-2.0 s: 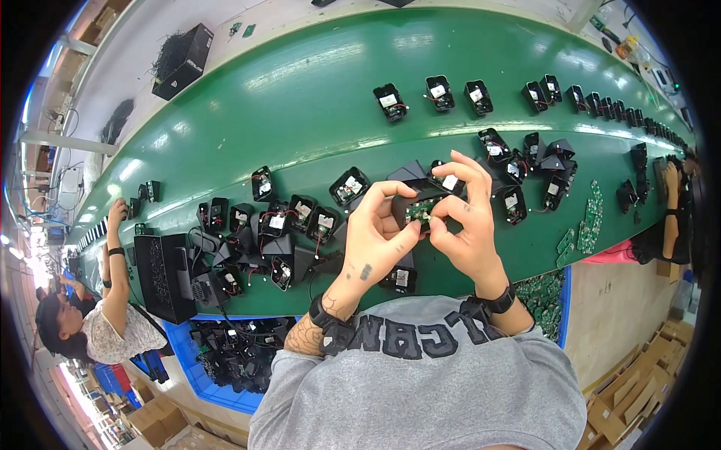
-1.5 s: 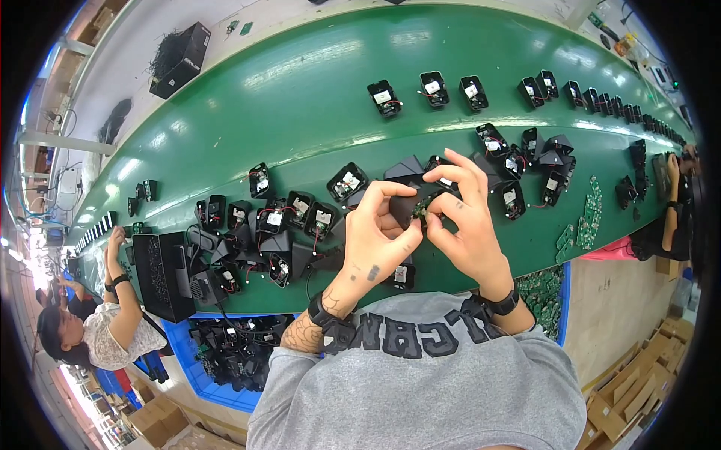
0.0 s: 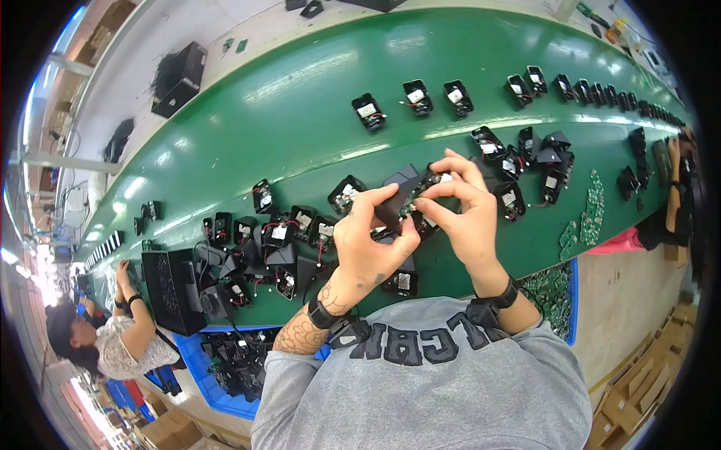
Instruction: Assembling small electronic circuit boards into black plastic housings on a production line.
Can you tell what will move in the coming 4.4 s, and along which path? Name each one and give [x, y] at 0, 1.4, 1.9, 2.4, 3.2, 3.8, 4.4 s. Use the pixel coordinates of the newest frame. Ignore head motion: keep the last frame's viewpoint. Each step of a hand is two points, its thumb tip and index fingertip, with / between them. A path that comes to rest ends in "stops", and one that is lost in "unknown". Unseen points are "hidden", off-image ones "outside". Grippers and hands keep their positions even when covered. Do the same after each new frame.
black plastic housing with green circuit board: [403, 202] [290, 149] stops
black plastic housing: [368, 112] [361, 119] [374, 148] [418, 217] [439, 214] [457, 214] [461, 210]
green circuit board: hidden hidden [539, 234] [470, 242] [454, 236] [460, 214] [458, 209]
left hand: [404, 217]/[390, 186] [362, 124]/[350, 108] [365, 147]/[374, 145] [418, 212]/[427, 189] [439, 214]/[446, 204] [469, 247]/[452, 184] [466, 239]/[449, 172]
right hand: [421, 206]/[422, 199] [573, 191]/[576, 186] [546, 236]/[541, 212] [467, 204]/[464, 195] [461, 193]/[458, 183] [471, 174]/[469, 162] [455, 216]/[451, 175]

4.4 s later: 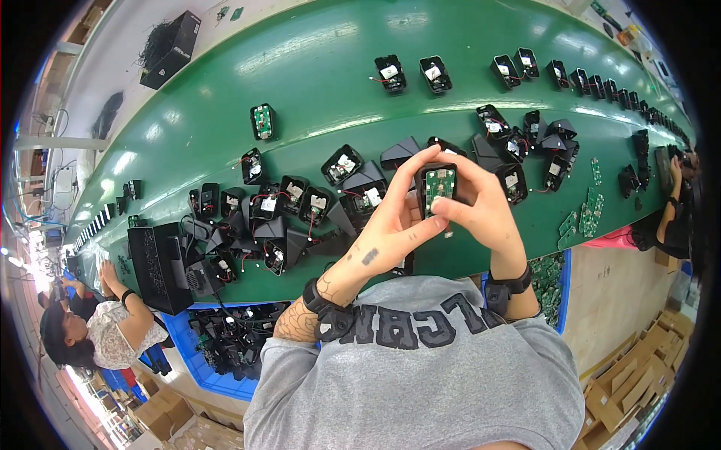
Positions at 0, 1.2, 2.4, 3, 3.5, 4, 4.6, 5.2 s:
black plastic housing: [437, 191] [408, 172] [465, 181] [466, 178] [478, 183] [480, 181] [482, 177] [496, 128]
green circuit board: [438, 189] [408, 170] [467, 181] [476, 185] [486, 196] [484, 188] [481, 177] [497, 127]
left hand: [444, 223]/[431, 148] [426, 191]/[401, 142] [453, 191]/[446, 155] [459, 198]/[458, 162] [470, 206]/[469, 168] [464, 196]/[464, 163] [460, 185]/[465, 173] [446, 143]/[431, 113]
right hand: [435, 196]/[434, 152] [441, 186]/[441, 141] [482, 203]/[480, 203] [481, 201]/[486, 203] [492, 206]/[497, 209] [492, 192]/[494, 185] [491, 194]/[493, 185] [463, 195]/[466, 145]

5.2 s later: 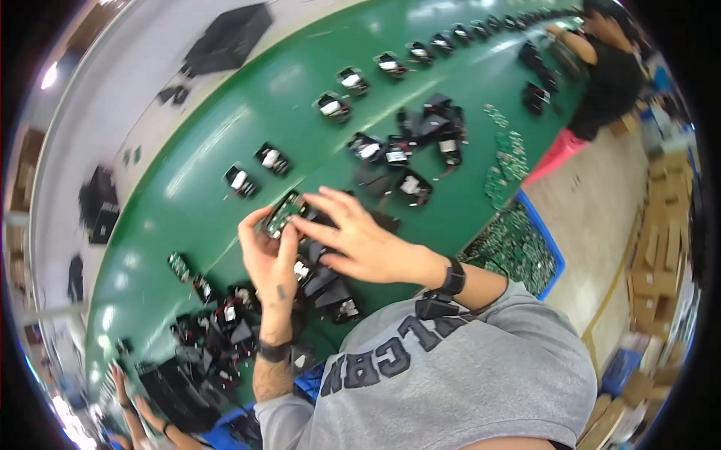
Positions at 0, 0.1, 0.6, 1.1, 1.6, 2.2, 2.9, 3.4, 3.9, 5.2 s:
black plastic housing: [286, 216] [308, 214] [185, 234] [157, 272] stops
black plastic housing: [241, 181] [241, 181] [241, 181] [233, 191] [282, 258] [312, 288] [306, 284] [318, 283] [305, 269] [306, 279]
green circuit board: [286, 215] [310, 212] [185, 233] [157, 272] stops
green circuit board: hidden hidden [495, 190] [517, 189] [382, 234] [337, 267] [333, 258] [339, 263] [326, 245] [332, 259]
left hand: [290, 227]/[269, 209] [278, 223]/[257, 207] [177, 229]/[168, 217] [243, 185]/[237, 176] [279, 238]/[285, 207] [318, 257]/[318, 212] [352, 284]/[312, 217] [356, 273]/[331, 231] [349, 277]/[302, 214] [333, 272]/[323, 238]
right hand: [329, 256]/[300, 223] [354, 260]/[329, 236] [495, 201]/[506, 189] [520, 195]/[524, 183] [389, 216]/[375, 201] [338, 247]/[330, 237] [340, 242]/[330, 233] [340, 268]/[318, 235] [342, 279]/[330, 272] [351, 266]/[354, 262]

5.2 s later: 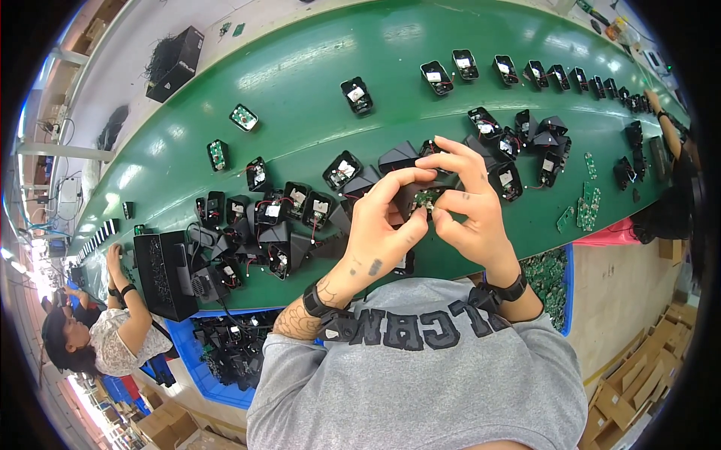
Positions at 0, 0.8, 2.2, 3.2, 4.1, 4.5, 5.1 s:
black plastic housing: [422, 198] [424, 197] [424, 176] [433, 207] [433, 176] [336, 113] hidden
green circuit board: [426, 200] [426, 203] [423, 177] [431, 206] [436, 183] hidden hidden
left hand: [421, 213]/[428, 176] [425, 213]/[428, 177] [412, 189]/[421, 162] [420, 186]/[426, 203] [429, 193]/[422, 141] [334, 122]/[324, 95] [297, 99]/[288, 96]
right hand: [441, 216]/[444, 215] [441, 213]/[439, 213] [448, 193]/[445, 177] [457, 206]/[451, 201] [446, 188]/[449, 182] [480, 222]/[473, 213] [560, 215]/[562, 201]

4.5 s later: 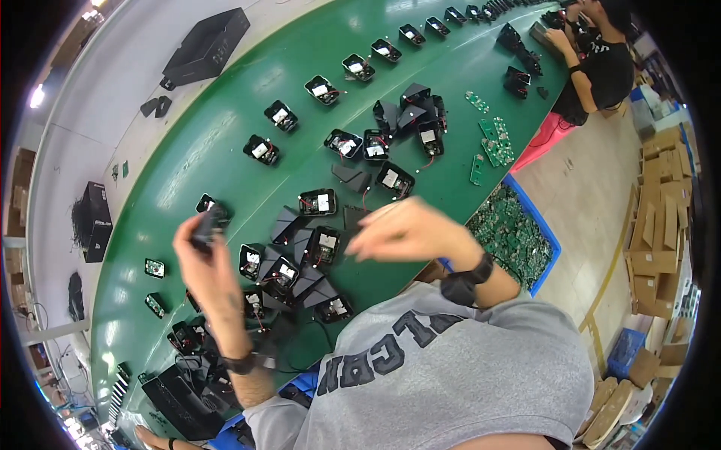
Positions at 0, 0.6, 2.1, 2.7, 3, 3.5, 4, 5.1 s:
black plastic housing: [208, 229] hidden [173, 249] stops
black plastic housing: [208, 204] [208, 204] [284, 259] [284, 254] [287, 254] [302, 257] [308, 254] [339, 250]
green circuit board: [477, 169] [465, 161] [320, 248] [320, 254] [322, 257] [320, 248] [319, 246] [345, 242]
left hand: [213, 236]/[194, 219] [189, 220]/[183, 218] [307, 262]/[283, 221] [309, 261]/[285, 217] [311, 260]/[284, 215] [323, 279]/[288, 213] [337, 274]/[284, 211] [342, 256]/[324, 192]
right hand: [377, 242]/[365, 240] [471, 166]/[466, 152] [314, 231]/[306, 220] [316, 235]/[308, 221] [319, 240]/[310, 227] [318, 232]/[308, 220] [328, 232]/[309, 226] [372, 270]/[330, 236]

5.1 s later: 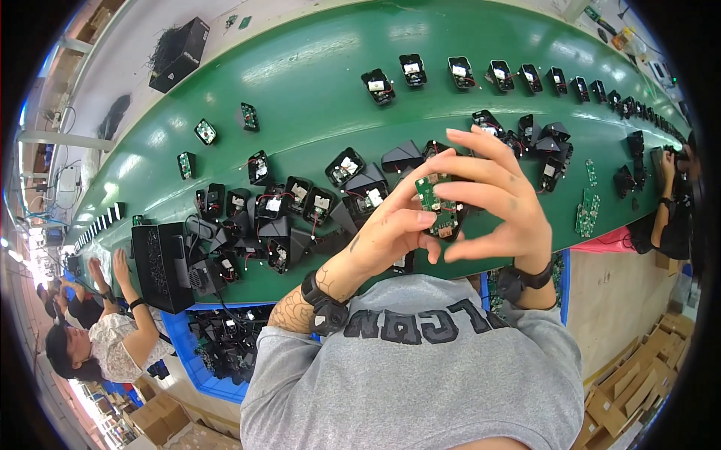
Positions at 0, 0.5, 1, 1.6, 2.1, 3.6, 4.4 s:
black plastic housing: [444, 208] [447, 197] [453, 176] [456, 172] [455, 169] [464, 165] [479, 176]
green circuit board: [438, 206] [441, 197] [455, 178] [456, 173] [455, 169] [466, 163] [481, 170]
left hand: [433, 216]/[442, 154] [433, 206]/[441, 157] [446, 208]/[436, 139] [461, 208]/[435, 131] [458, 200]/[444, 136] [462, 186]/[459, 140] [471, 188]/[478, 148]
right hand: [447, 245]/[444, 192] [463, 221]/[450, 181] [472, 205]/[472, 165] [477, 209]/[476, 176] [475, 184]/[481, 171] [478, 174]/[484, 174] [475, 175]/[469, 138]

